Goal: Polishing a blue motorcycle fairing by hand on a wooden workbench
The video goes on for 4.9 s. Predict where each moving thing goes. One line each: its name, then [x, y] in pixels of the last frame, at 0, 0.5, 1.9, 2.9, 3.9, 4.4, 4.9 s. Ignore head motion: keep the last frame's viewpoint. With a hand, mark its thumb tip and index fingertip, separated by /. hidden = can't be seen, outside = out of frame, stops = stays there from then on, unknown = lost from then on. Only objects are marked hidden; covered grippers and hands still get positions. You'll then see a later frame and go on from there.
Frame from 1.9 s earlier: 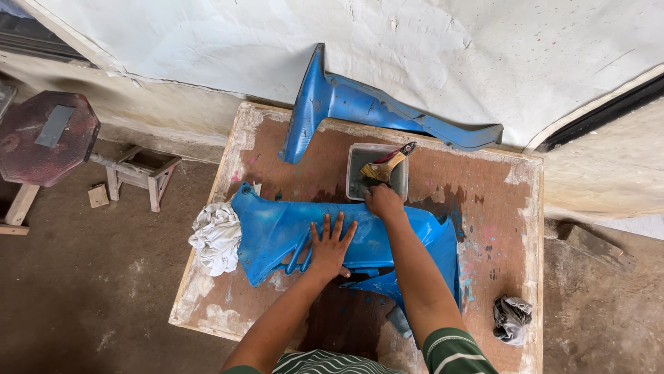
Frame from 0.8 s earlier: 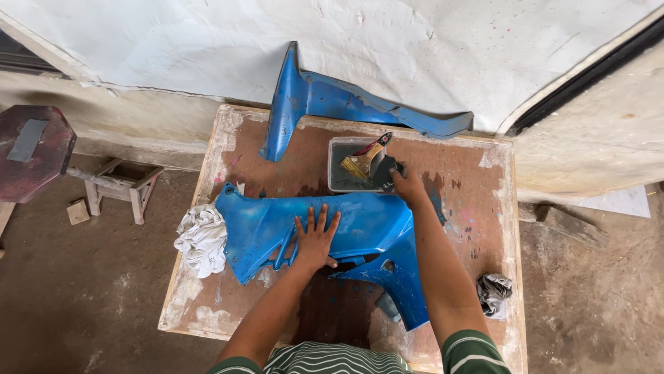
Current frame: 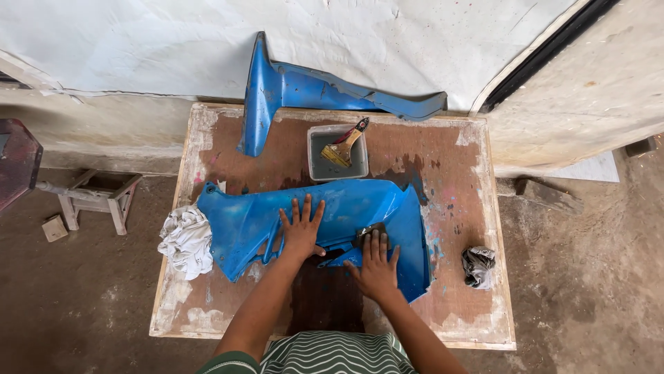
dark sandpaper piece: [369, 233] [411, 197] [414, 202] [393, 242] [401, 207] [377, 229] [372, 233]
right hand: [345, 262]/[367, 238] [385, 194]/[408, 194] [380, 205]/[409, 199] [360, 263]/[388, 242] [368, 211]/[398, 204] [342, 250]/[372, 231] [334, 254]/[366, 236]

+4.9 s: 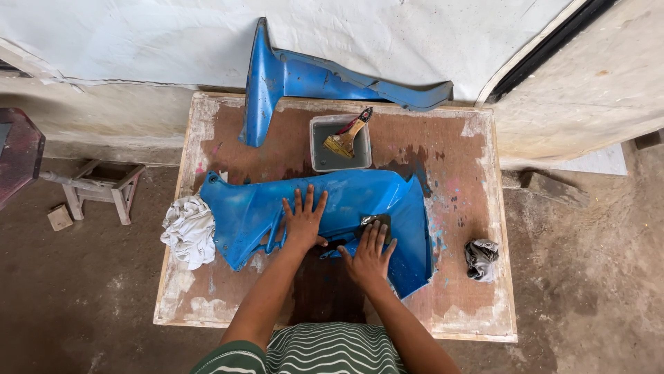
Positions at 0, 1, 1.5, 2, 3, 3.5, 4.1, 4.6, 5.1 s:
dark sandpaper piece: [376, 224] [418, 189] [412, 195] [392, 213] [409, 191] [410, 184] [411, 186] [415, 188] [408, 198]
right hand: [337, 245]/[369, 227] [387, 187]/[414, 183] [383, 194]/[408, 190] [358, 224]/[387, 211] [376, 194]/[403, 188] [378, 177]/[405, 180] [379, 185]/[405, 183] [383, 181]/[409, 182] [378, 191]/[405, 189]

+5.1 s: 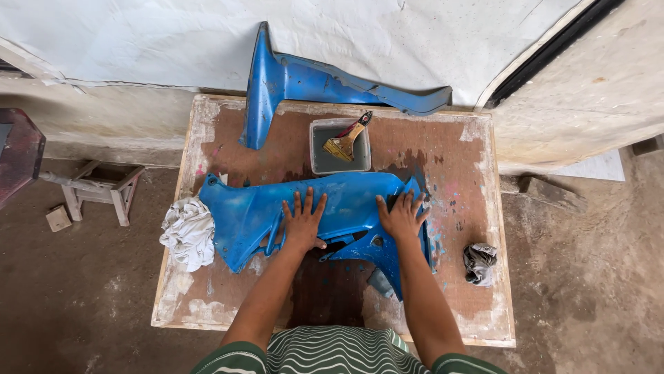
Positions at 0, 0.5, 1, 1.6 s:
dark sandpaper piece: [407, 202] [396, 209] [398, 206] [413, 188]
right hand: [377, 195]/[404, 193] [370, 215]/[393, 209] [367, 214]/[394, 206] [385, 188]/[409, 185]

